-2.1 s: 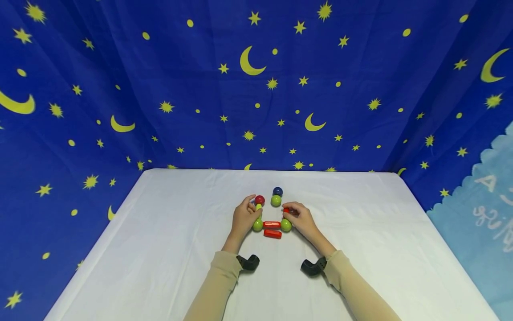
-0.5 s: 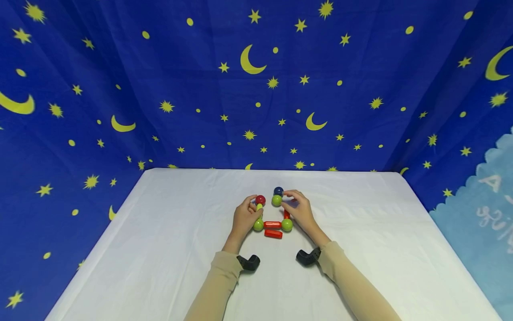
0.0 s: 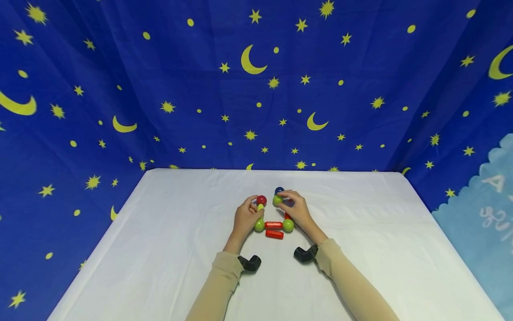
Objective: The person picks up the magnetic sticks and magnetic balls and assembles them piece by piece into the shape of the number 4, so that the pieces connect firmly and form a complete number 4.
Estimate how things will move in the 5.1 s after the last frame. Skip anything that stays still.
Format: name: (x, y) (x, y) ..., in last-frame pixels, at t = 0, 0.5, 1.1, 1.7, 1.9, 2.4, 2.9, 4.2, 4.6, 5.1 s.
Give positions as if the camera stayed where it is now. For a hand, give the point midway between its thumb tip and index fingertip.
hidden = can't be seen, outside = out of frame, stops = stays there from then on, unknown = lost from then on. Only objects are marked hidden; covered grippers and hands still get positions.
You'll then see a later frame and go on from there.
green magnetic ball: (277, 202) (279, 202) (286, 199) (288, 199) (287, 199) (287, 198) (287, 200) stops
right hand: (276, 199) (276, 202) (281, 198) (284, 198) (284, 198) (285, 197) (284, 198) (287, 199) (286, 205) (281, 217)

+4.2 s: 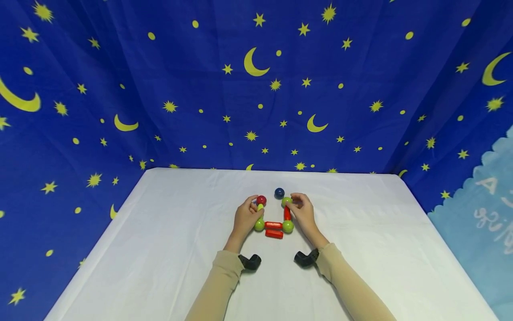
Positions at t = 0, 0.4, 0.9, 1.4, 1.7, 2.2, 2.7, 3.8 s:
red magnetic stick: (274, 235) (274, 235) (274, 235) (274, 235) (274, 235) (275, 235) (273, 238) (289, 226)
right hand: (287, 199) (286, 205) (282, 216) (278, 226) (274, 230) (272, 236) (270, 238) (288, 229)

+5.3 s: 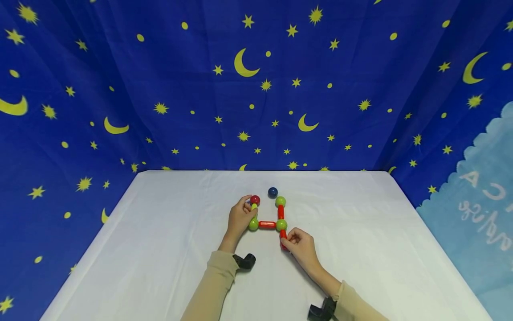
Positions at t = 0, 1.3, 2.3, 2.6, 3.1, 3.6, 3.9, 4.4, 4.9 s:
right hand: (283, 242) (290, 224) (287, 204) (282, 201) (278, 198) (274, 193) (273, 191) stops

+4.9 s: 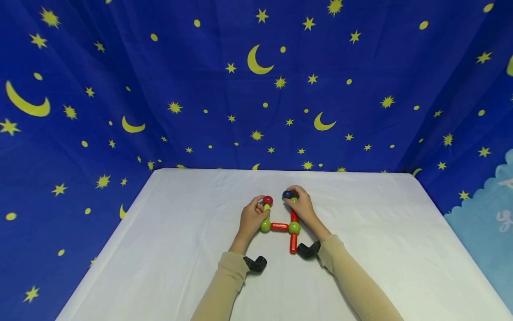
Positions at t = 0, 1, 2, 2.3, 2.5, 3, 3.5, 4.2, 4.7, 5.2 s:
dark blue magnetic ball: (287, 195) (287, 193) (293, 197) (296, 200) (297, 204) (298, 210) (298, 217) (298, 230) (297, 241) (294, 253)
right hand: (283, 195) (285, 191) (291, 196) (294, 199) (295, 202) (295, 209) (295, 218) (295, 230) (293, 241) (288, 252)

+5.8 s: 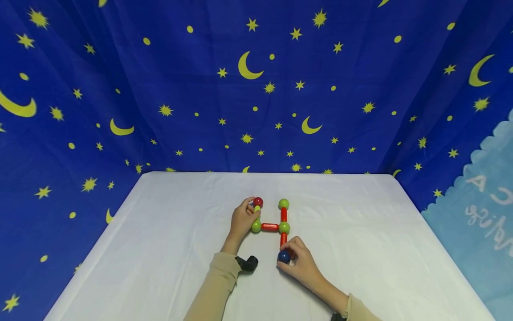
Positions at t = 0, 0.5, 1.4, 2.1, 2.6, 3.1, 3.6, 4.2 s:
right hand: (277, 258) (276, 251) (272, 252) (274, 250) (277, 247) (277, 245) (277, 252) (277, 253)

